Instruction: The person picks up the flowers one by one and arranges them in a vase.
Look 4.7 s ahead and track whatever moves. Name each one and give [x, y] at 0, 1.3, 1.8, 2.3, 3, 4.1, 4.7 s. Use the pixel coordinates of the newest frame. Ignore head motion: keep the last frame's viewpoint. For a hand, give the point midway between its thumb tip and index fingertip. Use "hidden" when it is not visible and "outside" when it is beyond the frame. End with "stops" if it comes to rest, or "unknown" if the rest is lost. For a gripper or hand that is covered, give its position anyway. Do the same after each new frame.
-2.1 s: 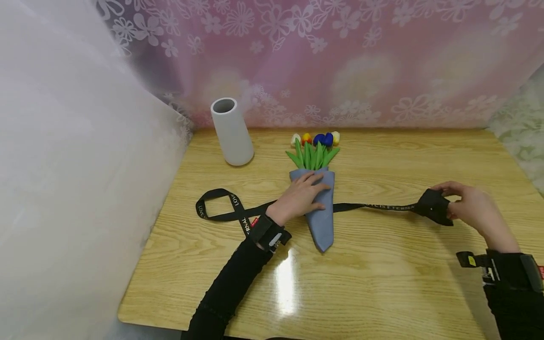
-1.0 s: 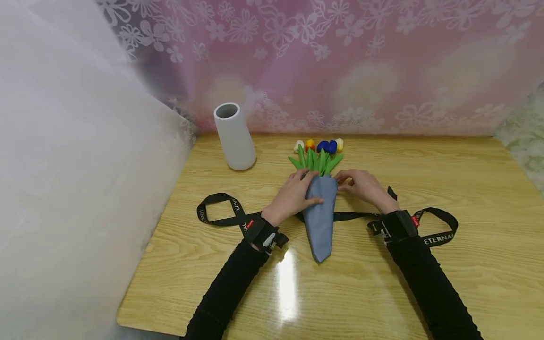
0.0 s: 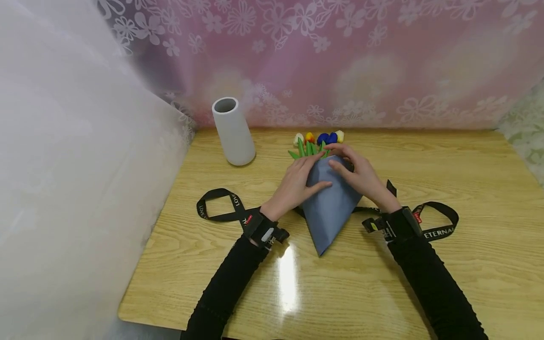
blue wrapping paper: [326, 203] [323, 216] [332, 220] [322, 222] [319, 199] [325, 204] [327, 229]
left hand: [330, 168] [246, 177] [272, 200] [301, 242] [300, 217] [291, 208] [295, 199]
right hand: [332, 155] [397, 190] [394, 191] [346, 233] [352, 211] [373, 213] [355, 208]

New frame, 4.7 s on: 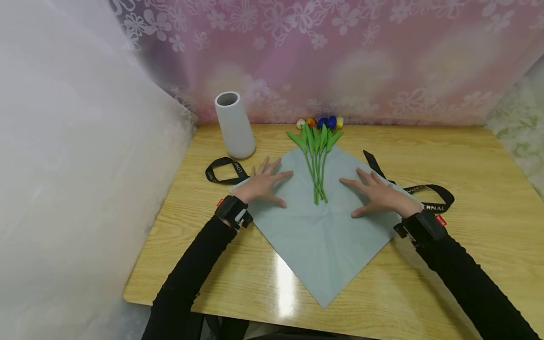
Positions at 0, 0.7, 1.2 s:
blue wrapping paper: [323, 217] [338, 229] [338, 229]
left hand: [293, 190] [301, 201] [238, 113]
right hand: [350, 198] [368, 208] [303, 137]

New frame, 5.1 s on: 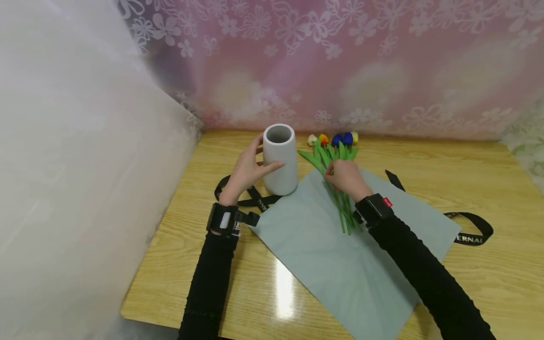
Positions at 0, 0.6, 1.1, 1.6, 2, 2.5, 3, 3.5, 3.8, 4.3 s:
white tulip: [324, 174] [318, 173] [316, 175] [314, 171] [304, 153] [301, 99] [294, 59] [270, 55] [262, 81] [256, 104]
right hand: [328, 178] [326, 181] [324, 178] [324, 173] [325, 153] [318, 110] [308, 71] [287, 68] [286, 94] [286, 114]

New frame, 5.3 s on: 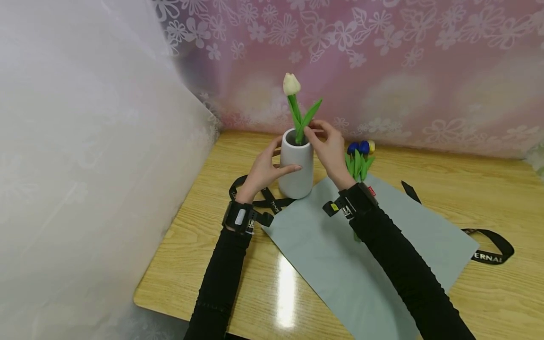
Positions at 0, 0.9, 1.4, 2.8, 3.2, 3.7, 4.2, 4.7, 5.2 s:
yellow-orange tulip: hidden [347, 184] [347, 184] [347, 182] [347, 181] [347, 176] [349, 162] [352, 129] [360, 75]
right hand: [309, 127] [346, 110] [358, 139] [349, 188] [349, 185] [350, 179] [351, 162] [358, 136] [357, 81]

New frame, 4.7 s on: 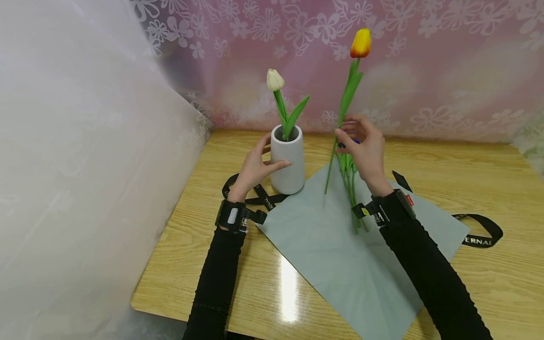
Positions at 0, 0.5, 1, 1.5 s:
yellow-orange tulip: [340, 123] [339, 69] [325, 61] [308, 94]
right hand: [347, 130] [338, 74] [326, 64] [308, 98]

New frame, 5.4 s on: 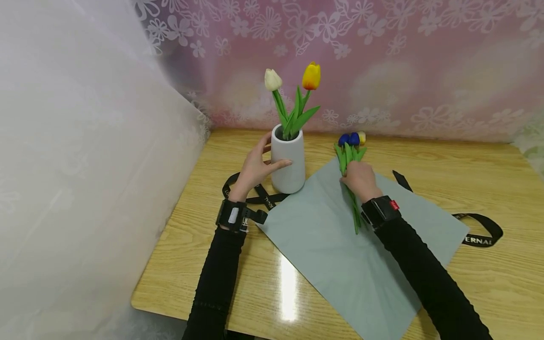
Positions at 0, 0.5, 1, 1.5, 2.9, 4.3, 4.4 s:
blue tulip: [344, 175] [343, 174] [339, 175] [333, 169] [353, 83] [282, 103] [280, 110]
right hand: [349, 183] [345, 178] [341, 175] [336, 167] [350, 96] [284, 112] [283, 115]

